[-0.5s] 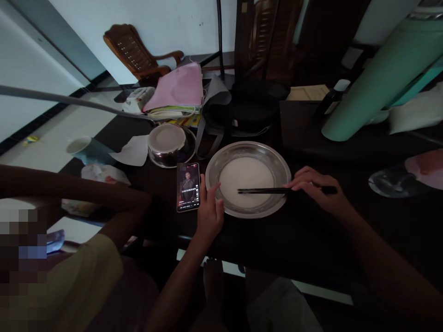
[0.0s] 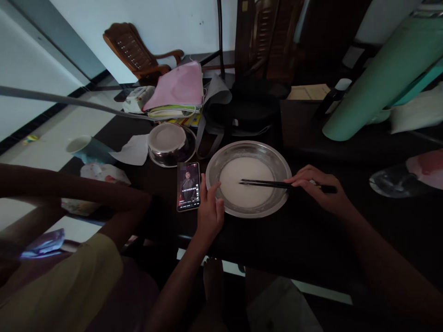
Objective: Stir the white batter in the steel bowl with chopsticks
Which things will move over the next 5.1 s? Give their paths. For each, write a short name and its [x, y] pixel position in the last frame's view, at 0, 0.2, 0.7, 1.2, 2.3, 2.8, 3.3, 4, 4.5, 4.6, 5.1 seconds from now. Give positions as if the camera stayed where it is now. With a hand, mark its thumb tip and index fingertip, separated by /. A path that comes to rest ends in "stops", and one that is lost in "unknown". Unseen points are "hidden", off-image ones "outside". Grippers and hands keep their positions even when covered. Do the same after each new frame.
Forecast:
pair of black chopsticks: [288, 185] [297, 189] [287, 189] [290, 182] [291, 182] [302, 186] [290, 188] [298, 189] [290, 190] [296, 186] [301, 182]
left hand: [221, 199]/[220, 184] [222, 199]/[221, 184] [221, 198]/[220, 184] [222, 199]/[221, 184] [222, 199]/[221, 184] [222, 199]/[221, 184] [221, 199]/[221, 184] [223, 200]/[220, 182] [186, 201]/[164, 186] [187, 204]/[166, 185] [173, 188]/[170, 178]
right hand: [298, 182]/[293, 188] [307, 177]/[301, 189] [298, 183]/[293, 191] [299, 181]/[293, 186] [300, 181]/[295, 186] [310, 174]/[303, 186] [300, 182]/[295, 190] [308, 176]/[301, 189] [302, 181]/[297, 190] [306, 176]/[301, 187] [311, 172]/[304, 183]

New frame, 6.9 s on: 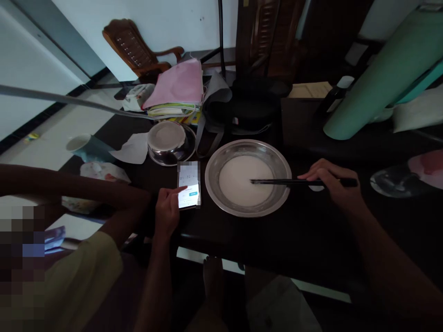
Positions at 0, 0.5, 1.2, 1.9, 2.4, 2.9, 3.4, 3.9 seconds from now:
pair of black chopsticks: [303, 183] [290, 187] [296, 182] [300, 181] [296, 187] [294, 180] [295, 187] [297, 183]
left hand: [174, 194]/[184, 188] [171, 195]/[181, 185] [180, 178]/[183, 169] [177, 195]/[191, 177] [211, 190]/[211, 178] [209, 191]/[210, 182] [210, 198]/[210, 192] [212, 202]/[209, 193]
right hand: [310, 171]/[304, 183] [302, 178]/[296, 187] [307, 174]/[301, 183] [311, 171]/[305, 183] [306, 175]/[301, 187] stops

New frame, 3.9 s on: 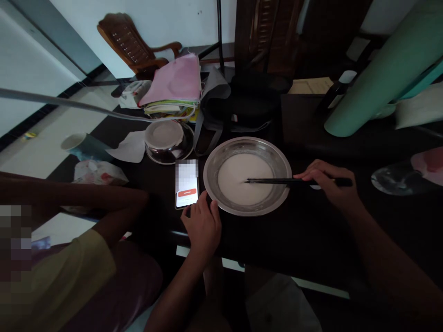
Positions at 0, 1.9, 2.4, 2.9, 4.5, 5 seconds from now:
pair of black chopsticks: [298, 182] [295, 185] [295, 176] [302, 182] [306, 187] [288, 185]
right hand: [308, 173]/[303, 184] [305, 174]/[300, 185] [303, 172]/[299, 180] [309, 170]/[302, 182] [313, 172]/[305, 188] [299, 181]/[295, 189]

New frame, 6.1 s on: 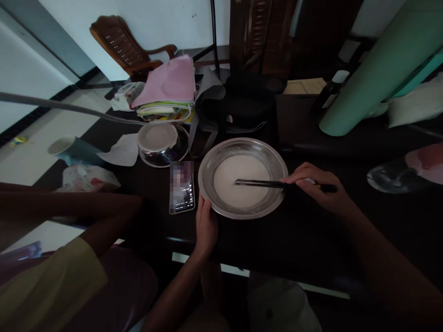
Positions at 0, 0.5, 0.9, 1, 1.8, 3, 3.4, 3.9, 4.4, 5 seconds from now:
pair of black chopsticks: [286, 185] [302, 181] [302, 181] [300, 189] [290, 191] [288, 184] [292, 181] [302, 189] [286, 185] [290, 189]
right hand: [297, 182]/[288, 185] [310, 170]/[299, 177] [308, 171]/[299, 177] [307, 172]/[298, 181] [300, 179]/[291, 187] [297, 180]/[288, 184] [300, 178]/[290, 182] [308, 172]/[297, 180] [297, 182]/[288, 185] [300, 179]/[290, 185]

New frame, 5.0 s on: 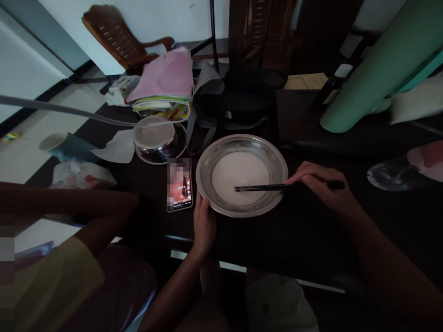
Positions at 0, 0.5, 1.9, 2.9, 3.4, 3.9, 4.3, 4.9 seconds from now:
pair of black chopsticks: [289, 186] [293, 179] [296, 179] [290, 179] [300, 186] [283, 182] [288, 178] [283, 185]
left hand: [212, 195]/[210, 179] [208, 194]/[207, 177] [213, 194]/[210, 178] [210, 192]/[208, 176] [211, 193]/[212, 179] [215, 196]/[218, 185] [210, 193]/[213, 180] [214, 195]/[212, 181]

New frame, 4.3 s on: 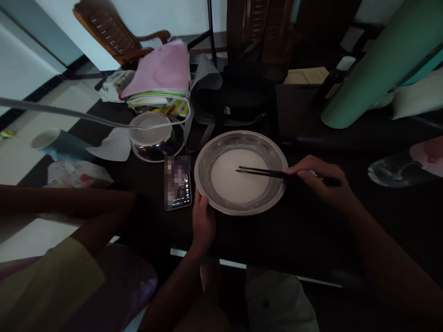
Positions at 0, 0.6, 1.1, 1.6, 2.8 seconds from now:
pair of black chopsticks: [289, 175] [284, 183] [301, 177] [292, 185] [298, 176]
right hand: [297, 174]/[288, 177] [297, 176]/[287, 180] [305, 168]/[295, 174] stops

